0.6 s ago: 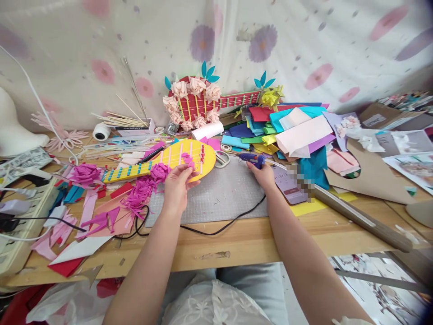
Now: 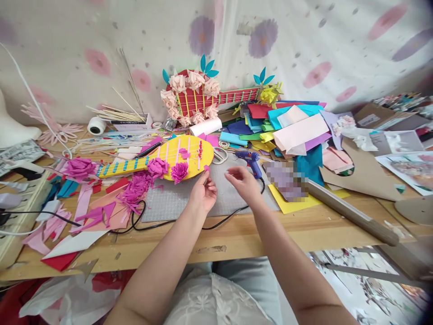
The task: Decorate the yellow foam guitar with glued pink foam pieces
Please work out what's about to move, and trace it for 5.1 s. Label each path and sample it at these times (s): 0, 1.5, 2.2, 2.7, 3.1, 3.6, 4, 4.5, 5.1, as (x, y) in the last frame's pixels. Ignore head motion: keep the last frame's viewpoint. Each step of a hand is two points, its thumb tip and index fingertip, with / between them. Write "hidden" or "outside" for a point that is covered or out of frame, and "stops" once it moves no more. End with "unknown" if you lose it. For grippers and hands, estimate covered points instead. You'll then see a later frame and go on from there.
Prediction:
small pink foam petal: (206, 169) (201, 166) (192, 172) (188, 169) hidden hidden hidden hidden hidden
left hand: (209, 171)/(207, 174) (206, 169)/(204, 170) (189, 173)/(184, 153) (185, 171)/(181, 157) (185, 172)/(180, 159) (185, 172)/(181, 159) (184, 171)/(180, 159) (190, 178)/(183, 158) (189, 175)/(183, 155)
right hand: (227, 174)/(230, 173) (203, 166)/(205, 166) (193, 172)/(198, 165) (191, 173)/(195, 165) (188, 173)/(193, 167) (188, 172)/(192, 167) (189, 170)/(192, 167) (191, 170)/(193, 165) (193, 170)/(194, 165)

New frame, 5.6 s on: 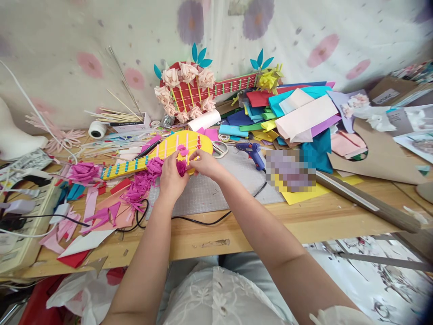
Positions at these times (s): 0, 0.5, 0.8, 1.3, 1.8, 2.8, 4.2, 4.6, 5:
blue hot glue gun: (252, 150) (252, 150) (252, 150) (252, 150) (252, 150) (250, 149) (206, 148) (201, 150) (201, 151)
small pink foam petal: hidden hidden hidden hidden hidden (181, 149) (173, 158) stops
left hand: (185, 172)/(181, 152) (185, 172)/(182, 151) (186, 171)/(178, 148) (174, 145)/(173, 147) (183, 154)/(187, 152) (182, 151)/(181, 152) (174, 159)/(169, 161) (174, 163)/(172, 167) (175, 164)/(172, 168)
right hand: (189, 166)/(191, 161) (189, 169)/(191, 162) (195, 164)/(197, 159) (237, 170)/(241, 174) (259, 159)/(266, 164) (244, 156)/(250, 156) (201, 159)/(209, 163) (196, 160)/(204, 162) (196, 160)/(202, 160)

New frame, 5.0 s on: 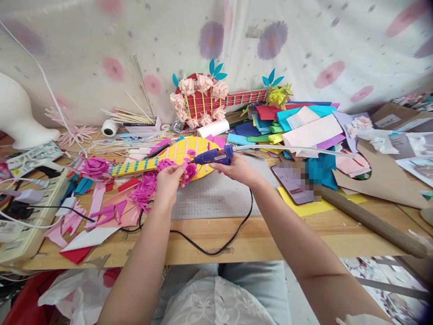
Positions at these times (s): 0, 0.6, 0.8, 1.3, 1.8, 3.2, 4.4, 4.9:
blue hot glue gun: (216, 156) (216, 156) (217, 156) (217, 153) (258, 155) (258, 160) stops
small pink foam petal: (186, 162) (186, 161) (187, 161) (186, 166) (176, 165) (202, 164) hidden hidden
left hand: (188, 166)/(184, 170) (188, 166)/(184, 170) (189, 166)/(184, 170) (190, 168)/(184, 170) (178, 166)/(176, 167) (194, 178)/(185, 159) (191, 172)/(196, 155) (190, 173)/(194, 156)
right hand: (209, 165)/(212, 166) (209, 165)/(211, 164) (210, 165)/(212, 165) (209, 162)/(213, 163) (250, 158)/(254, 161) (200, 166)/(204, 167) (191, 181)/(203, 172) (193, 176)/(203, 171)

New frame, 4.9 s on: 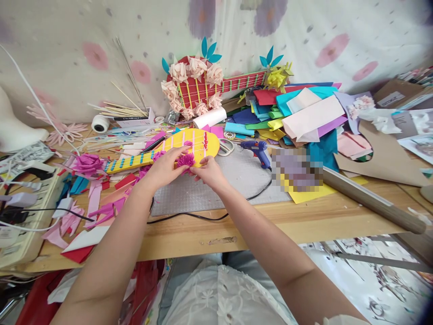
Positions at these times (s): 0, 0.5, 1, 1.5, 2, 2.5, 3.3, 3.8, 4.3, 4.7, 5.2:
blue hot glue gun: (257, 147) (257, 147) (257, 147) (257, 147) (257, 147) (257, 147) (257, 147) (256, 147) (258, 142) (243, 141) (217, 145)
small pink foam petal: hidden hidden hidden hidden hidden hidden (184, 149) (182, 148) (180, 146) (166, 150) (183, 157)
left hand: (187, 166)/(191, 148) (188, 169)/(192, 149) (189, 171)/(194, 144) (190, 171)/(197, 145) (184, 174)/(191, 142) (162, 138)/(165, 136) (185, 153)/(179, 145) (182, 149)/(180, 151) (179, 146)/(178, 148) (166, 151)/(164, 154) (184, 158)/(180, 164)
right hand: (191, 169)/(201, 163) (196, 169)/(202, 163) (198, 167)/(201, 163) (200, 172)/(198, 165) (204, 171)/(205, 163) (239, 168)/(240, 167) (262, 157)/(270, 157) (253, 154)/(261, 152) (252, 148)/(255, 151) (236, 146)/(239, 155) (211, 154)/(218, 159)

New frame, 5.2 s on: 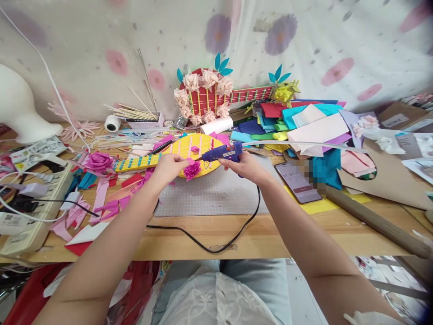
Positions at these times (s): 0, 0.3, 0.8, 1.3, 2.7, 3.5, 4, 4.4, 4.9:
blue hot glue gun: (225, 153) (226, 154) (225, 153) (225, 153) (261, 158) stops
small pink foam petal: (190, 161) (196, 162) (196, 162) (194, 162) (195, 160) (212, 159) (209, 172) (213, 164) (207, 167)
left hand: (192, 162)/(187, 167) (195, 162)/(189, 168) (195, 162)/(190, 168) (196, 162)/(190, 166) (200, 160)/(196, 164) (195, 166)/(190, 158) (193, 177)/(198, 153) (196, 170)/(201, 151) (199, 162)/(199, 142)
right hand: (218, 160)/(224, 165) (219, 162)/(224, 167) (219, 161)/(225, 168) (218, 162)/(224, 167) (229, 167)/(233, 167) (211, 158)/(215, 159) (208, 170)/(217, 167) (214, 160)/(218, 157) (208, 167)/(212, 159)

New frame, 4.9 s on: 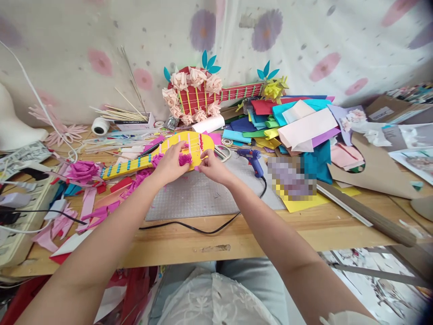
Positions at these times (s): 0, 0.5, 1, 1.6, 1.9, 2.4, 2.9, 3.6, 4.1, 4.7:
blue hot glue gun: (251, 156) (251, 156) (251, 156) (251, 156) (251, 156) (251, 156) (251, 156) (251, 155) (247, 159) (240, 168)
small pink foam petal: hidden hidden hidden hidden hidden hidden hidden (182, 146) (218, 182) (215, 180)
left hand: (189, 163)/(189, 143) (190, 164)/(190, 144) (189, 165)/(190, 146) (190, 168)/(192, 146) (189, 170)/(193, 148) (159, 141)/(161, 140) (177, 152)/(173, 153) (182, 150)/(178, 149) (223, 182)/(213, 182) (219, 179)/(209, 179)
right hand: (198, 167)/(202, 159) (193, 168)/(197, 156) (193, 165)/(195, 159) (197, 162)/(197, 157) (197, 162)/(198, 156) (220, 163)/(222, 161) (249, 173)/(258, 179) (245, 161)/(250, 162) (243, 166)/(245, 173) (237, 175)/(245, 179)

